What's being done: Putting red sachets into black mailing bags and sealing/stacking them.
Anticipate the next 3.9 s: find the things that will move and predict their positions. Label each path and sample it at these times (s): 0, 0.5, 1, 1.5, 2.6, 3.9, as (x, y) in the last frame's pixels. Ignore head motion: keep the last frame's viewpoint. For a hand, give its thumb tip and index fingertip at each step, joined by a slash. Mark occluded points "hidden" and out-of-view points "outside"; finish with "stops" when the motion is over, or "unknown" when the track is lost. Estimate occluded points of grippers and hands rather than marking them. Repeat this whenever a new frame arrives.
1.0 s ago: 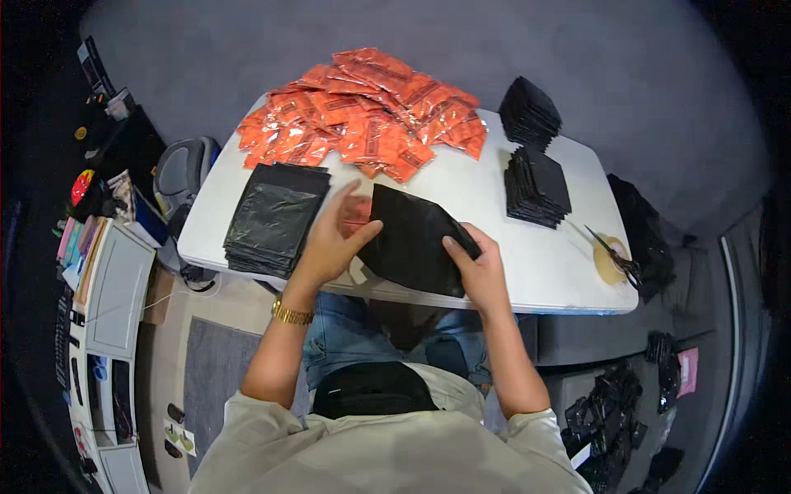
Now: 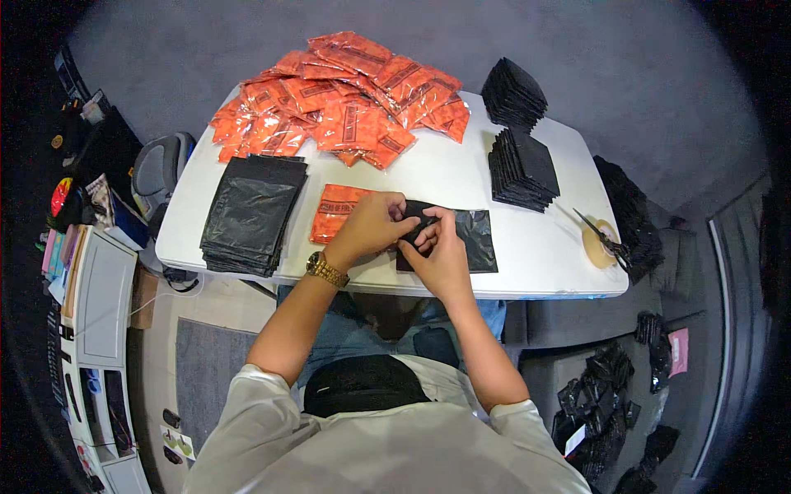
black mailing bag: (447, 238) (449, 238) (449, 240) (459, 240) (464, 231) (464, 230)
red sachet: (340, 214) (340, 214) (340, 214) (340, 214) (357, 219) (388, 225)
left hand: (416, 223)/(395, 223) (414, 225)/(395, 226) (420, 219)/(404, 222) (419, 226)/(409, 228) (380, 229)/(384, 196) (386, 192)/(380, 181)
right hand: (397, 247)/(427, 215) (400, 246)/(424, 219) (408, 245)/(426, 215) (429, 237)/(447, 209) (426, 234)/(437, 211) (424, 236)/(433, 212)

